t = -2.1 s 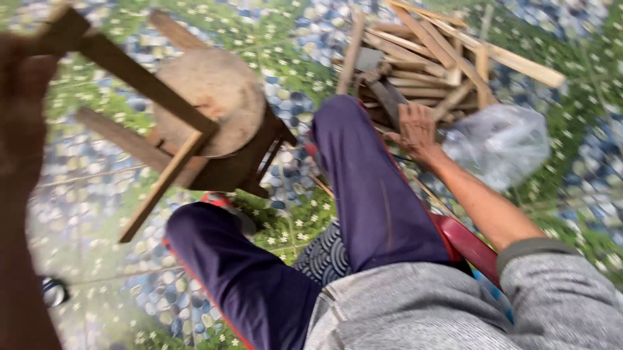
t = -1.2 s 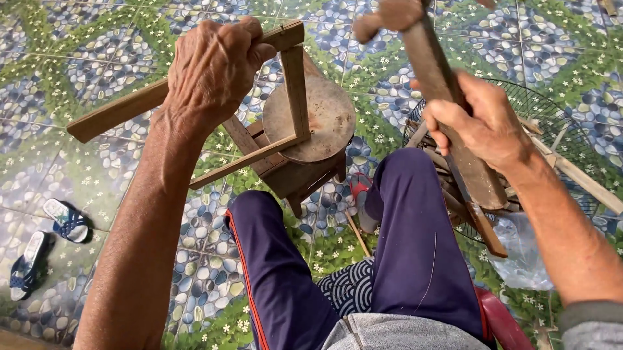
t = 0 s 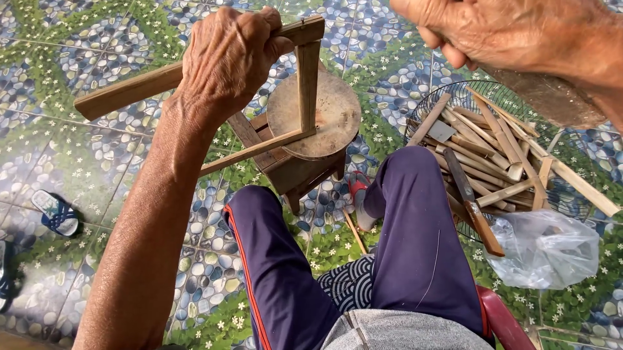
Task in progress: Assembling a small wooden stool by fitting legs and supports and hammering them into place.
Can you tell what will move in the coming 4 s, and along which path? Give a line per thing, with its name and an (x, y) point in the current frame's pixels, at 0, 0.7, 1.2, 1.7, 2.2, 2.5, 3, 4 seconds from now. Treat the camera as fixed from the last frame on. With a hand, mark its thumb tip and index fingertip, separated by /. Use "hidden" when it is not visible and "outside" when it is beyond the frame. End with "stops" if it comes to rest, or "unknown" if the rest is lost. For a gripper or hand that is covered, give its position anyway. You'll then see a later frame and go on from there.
wooden-handled hammer: (506, 78) (496, 71) (424, 27) (434, 20) (436, 28) (522, 78) (529, 78) (361, 73)
left hand: (291, 36)/(257, 47) (294, 39)/(259, 51) (292, 41)/(261, 53) (269, 45)/(254, 51) (270, 43)/(256, 50) (268, 46)/(258, 48) (271, 51)/(264, 47) (272, 52)/(258, 58)
right hand: (410, 23)/(426, 45) (404, 40)/(432, 58) (402, 61)/outside (401, 39)/(389, 26) (405, 43)/(390, 12) (437, 12)/(440, 38) (467, 17)/(444, 30) (322, 66)/(334, 32)

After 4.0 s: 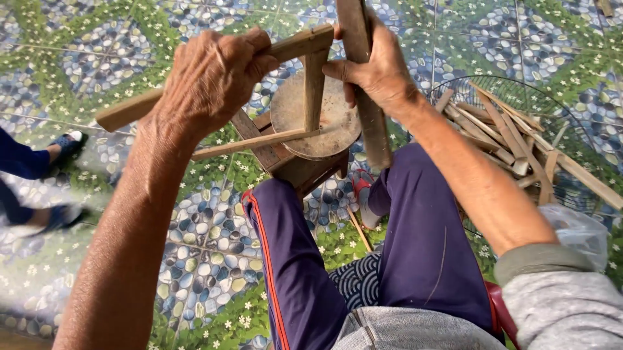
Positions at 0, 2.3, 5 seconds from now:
wooden-handled hammer: (362, 73) (341, 91) (577, 65)
left hand: (273, 53)/(259, 60) (266, 62)/(242, 69) (273, 58)/(256, 67)
right hand: (323, 67)/(335, 32) (306, 80)/(307, 58) (499, 305)/(499, 310)

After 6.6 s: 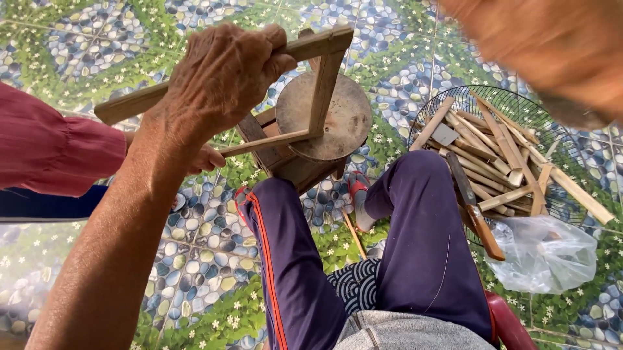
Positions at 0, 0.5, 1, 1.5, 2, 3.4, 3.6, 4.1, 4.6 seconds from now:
U-shaped wooden leg frame: (324, 92) (322, 93) (322, 94) (323, 93) (324, 89) (326, 127) (315, 134) (364, 172) (372, 284)
wooden-handled hammer: hidden (565, 68) (576, 71) (579, 74) (551, 76) (489, 189) stops
left hand: (286, 53)/(268, 65) (283, 58)/(264, 67) (285, 64)/(265, 74) (284, 58)/(264, 70) (284, 56)/(265, 66) (301, 141)/(303, 129) (292, 139)/(303, 125) (268, 231)/(249, 201) (257, 296)/(278, 287)

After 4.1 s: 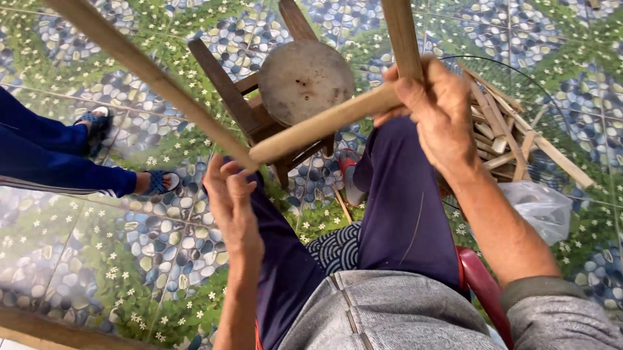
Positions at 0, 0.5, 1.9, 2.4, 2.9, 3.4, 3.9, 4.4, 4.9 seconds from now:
U-shaped wooden leg frame: (326, 123) (325, 217) (310, 228) (312, 206) (329, 219) (349, 213) (358, 217) (359, 221) (362, 210)
left hand: (236, 180)/(222, 158) (217, 227)/(241, 225) (217, 241)/(246, 242) (226, 222)/(238, 198) (252, 254)/(237, 201) (261, 251)/(246, 194) (250, 271)/(248, 215) (253, 272)/(254, 219) (263, 249)/(250, 201)
right hand: (399, 84)/(391, 77) (431, 148)/(378, 131) (365, 139)/(348, 130) (363, 164)/(355, 153) (402, 177)/(390, 141) (435, 180)/(421, 135) (453, 178)/(437, 137) (455, 180)/(440, 139) (466, 175)/(446, 138)

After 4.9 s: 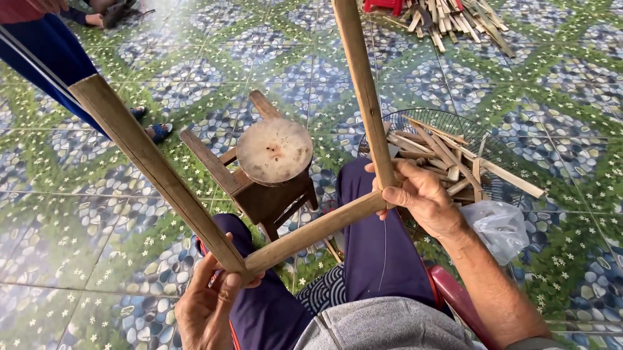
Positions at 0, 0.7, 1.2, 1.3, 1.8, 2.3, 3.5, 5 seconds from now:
U-shaped wooden leg frame: (314, 231) (281, 229) (263, 227) (258, 222) (265, 166) stops
round wooden block: (274, 151) (274, 151) (294, 140) (321, 131) (413, 165) (405, 163) stops
left hand: (237, 274)/(227, 240) (219, 261)/(223, 256) (207, 258)/(208, 246) (204, 250)/(201, 238) (218, 181)/(222, 178) (217, 175)/(212, 172) (219, 168)/(199, 165) (206, 169)/(203, 168)
right hand: (385, 191)/(370, 168) (327, 159)/(326, 157) (317, 141)/(322, 145) (347, 135)/(345, 131) (423, 174)/(433, 181) (306, 125)/(303, 120) (292, 134)/(292, 123) (291, 122)/(290, 124)

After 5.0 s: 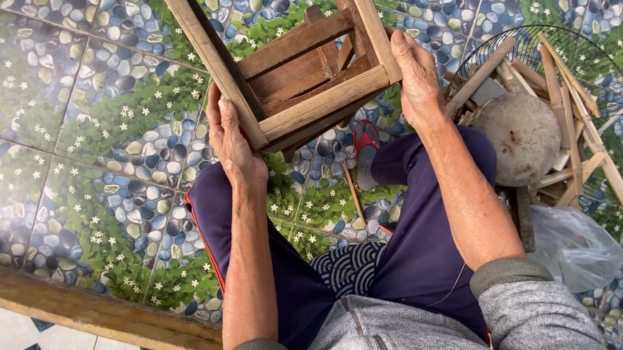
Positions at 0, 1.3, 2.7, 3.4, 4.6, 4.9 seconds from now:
right hand: (398, 39)/(385, 28) (374, 52)/(386, 18) (386, 40)/(385, 13) stops

